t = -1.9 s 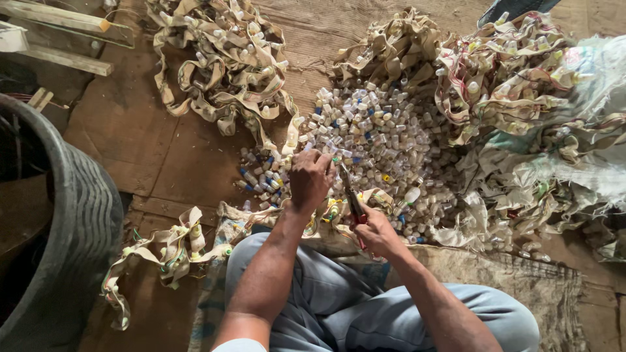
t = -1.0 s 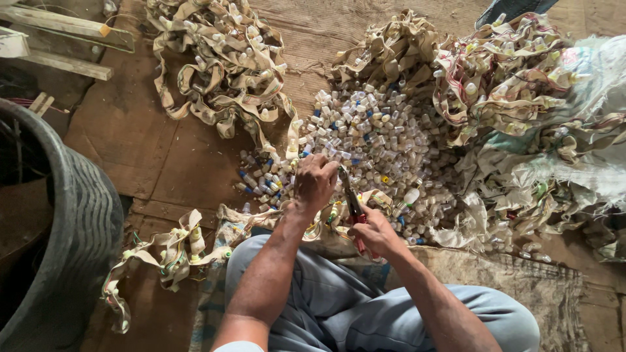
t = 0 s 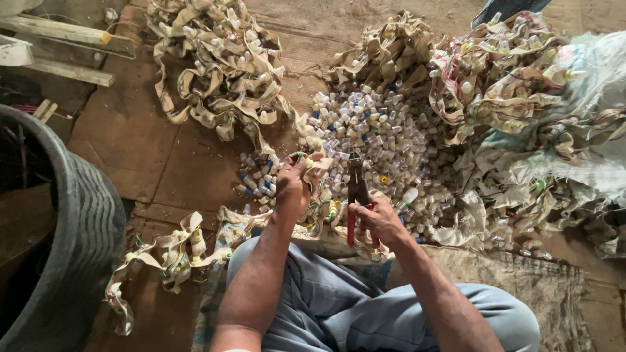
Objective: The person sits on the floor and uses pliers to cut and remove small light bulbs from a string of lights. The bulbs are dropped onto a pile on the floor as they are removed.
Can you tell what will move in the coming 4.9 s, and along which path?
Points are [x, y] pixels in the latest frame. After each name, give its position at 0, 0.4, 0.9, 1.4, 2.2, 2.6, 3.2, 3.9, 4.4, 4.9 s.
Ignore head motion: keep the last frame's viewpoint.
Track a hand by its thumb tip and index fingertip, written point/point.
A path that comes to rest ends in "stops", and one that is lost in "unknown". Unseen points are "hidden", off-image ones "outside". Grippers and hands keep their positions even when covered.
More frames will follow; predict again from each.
red-handled pliers: [359, 196] [371, 191] [375, 181] [369, 188] [356, 194] [356, 190] [355, 184] [355, 192] [365, 191] [358, 193]
beige strip of string lights: [313, 166] [336, 169] [343, 173] [328, 166] [314, 157] [315, 156] [319, 156] [324, 157] [320, 157] [309, 164]
left hand: [301, 158]/[306, 154] [340, 187]/[345, 193] [339, 176]/[339, 182] [327, 168]/[332, 167] [319, 159]/[318, 168] [318, 159]/[320, 165] [326, 162]/[326, 166] [333, 166]/[335, 171] [324, 168]/[325, 163] [309, 164]/[310, 160]
right hand: [351, 207]/[351, 210] [364, 192]/[361, 190] [360, 195]/[367, 185] [361, 195]/[364, 188] [355, 209]/[349, 195] [362, 209]/[361, 179] [368, 204]/[361, 177] [348, 204]/[351, 208] [356, 193]/[361, 206] [352, 203]/[351, 206]

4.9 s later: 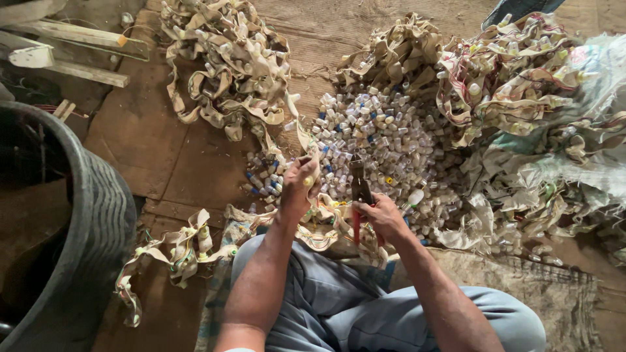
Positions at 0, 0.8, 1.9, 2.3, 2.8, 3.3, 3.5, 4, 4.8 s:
red-handled pliers: [361, 194] [368, 226] stops
beige strip of string lights: [312, 164] [344, 180] [330, 177] [343, 173] [354, 180] [354, 170] [334, 176] [331, 170] [339, 170]
left hand: [312, 164]/[314, 160] [357, 188]/[367, 199] [334, 176]/[339, 177] [341, 174]/[342, 178] [355, 190]/[359, 187] [342, 185]/[352, 184] [336, 174]/[345, 182] [334, 167]/[333, 190] [344, 171]/[342, 191]
right hand: [354, 203]/[354, 206] [361, 194]/[359, 190] [352, 179]/[351, 178] [362, 178]/[360, 176] [376, 165]/[371, 173] [360, 163]/[360, 164] [345, 185]/[345, 183] [356, 192]/[351, 192] [373, 169]/[372, 159]

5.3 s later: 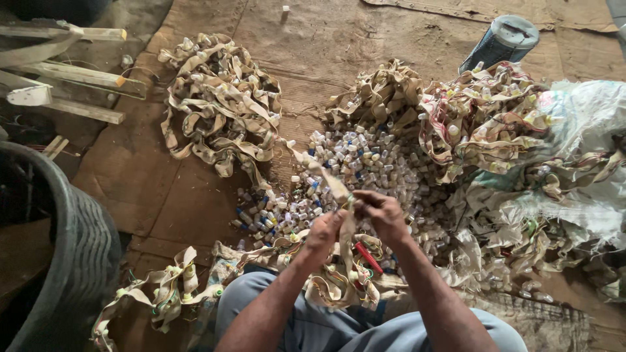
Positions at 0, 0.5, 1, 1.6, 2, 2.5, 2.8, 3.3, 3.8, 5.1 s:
beige strip of string lights: [344, 199] [331, 209] [328, 203] [342, 213] [340, 212] [330, 211] [329, 212] [327, 211] [325, 209] [332, 209]
left hand: [340, 211]/[350, 226] [329, 213]/[337, 215] [330, 206]/[337, 214] [349, 235]/[348, 235] [345, 242]/[342, 249] [330, 206]/[337, 220] [325, 203]/[338, 215] [323, 203]/[324, 226] [322, 203]/[321, 225] [330, 205]/[336, 209]
right hand: [358, 203]/[351, 195] [344, 220]/[337, 216] [340, 212]/[341, 211] [351, 201]/[334, 203] [350, 202]/[345, 202] [343, 206]/[341, 207] [338, 212]/[337, 208] [336, 210]/[337, 212] [347, 207]/[342, 207] [336, 213]/[338, 209]

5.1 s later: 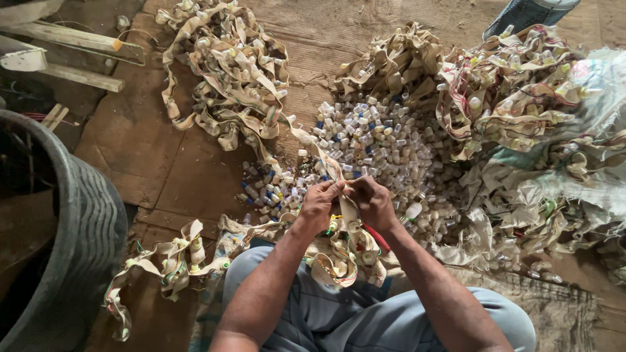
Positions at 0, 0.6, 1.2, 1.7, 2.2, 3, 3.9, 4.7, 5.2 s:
left hand: [340, 182]/[347, 186] [340, 179]/[346, 183] [343, 190]/[349, 198] [351, 225]/[358, 234] [340, 179]/[344, 192] [339, 177]/[342, 196] [358, 223]/[355, 226] [342, 182]/[347, 197] [340, 181]/[348, 192]
right hand: [347, 190]/[349, 187] [366, 201]/[354, 181] [366, 180]/[362, 173] [350, 189]/[346, 188] [351, 189]/[351, 186] [351, 189]/[350, 189] [358, 177]/[345, 184] [348, 197]/[348, 188] [352, 186]/[352, 179]

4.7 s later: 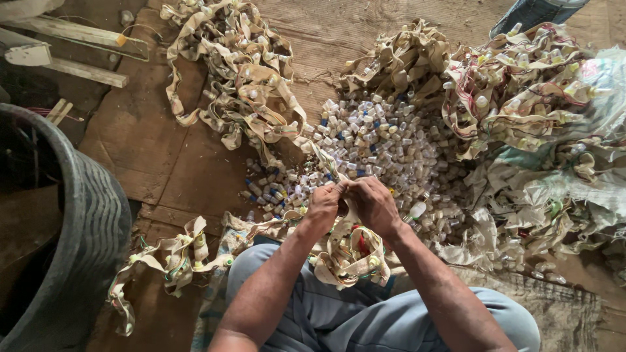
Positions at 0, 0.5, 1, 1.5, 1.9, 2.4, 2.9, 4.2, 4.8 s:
beige strip of string lights: [342, 181] [347, 185] [347, 186] [353, 191] [356, 179] [349, 184] stops
left hand: [344, 181]/[349, 197] [342, 180]/[350, 191] [342, 178]/[347, 194] [350, 198]/[352, 210] [354, 191]/[362, 198] [345, 182]/[347, 196] [348, 182]/[347, 186] stops
right hand: [350, 196]/[350, 187] [354, 185]/[355, 178] [356, 187]/[358, 175] [370, 179]/[374, 166] [364, 181]/[368, 170] [358, 180]/[358, 189] [358, 184]/[354, 186] [354, 190]/[353, 183] [354, 191]/[351, 181]

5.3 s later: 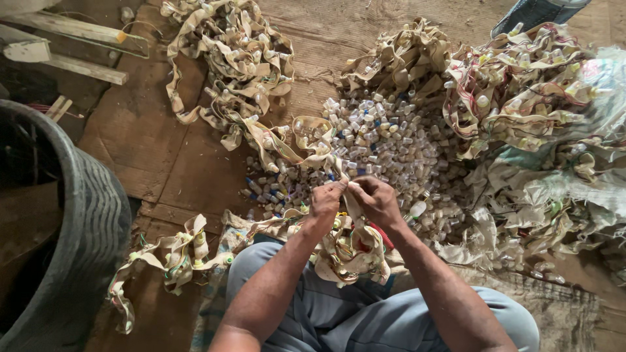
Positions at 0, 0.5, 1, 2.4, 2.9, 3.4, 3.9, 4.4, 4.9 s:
beige strip of string lights: [347, 185] [358, 191] [367, 188] [349, 186] [350, 185] [347, 183] [356, 191] [342, 177] [362, 188]
left hand: [344, 180]/[352, 188] [358, 203]/[367, 210] [351, 195]/[366, 198] [343, 186]/[350, 188] [346, 183]/[348, 185] [343, 181]/[346, 182] [364, 212]/[365, 217] [339, 180]/[346, 178] [358, 193]/[356, 186]
right hand: [352, 188]/[352, 182] [363, 175]/[352, 177] [368, 180]/[370, 171] [359, 190]/[355, 181] [358, 186]/[358, 193] [361, 187]/[362, 174] [365, 180]/[356, 175] [347, 201]/[351, 173] [370, 181]/[367, 188]

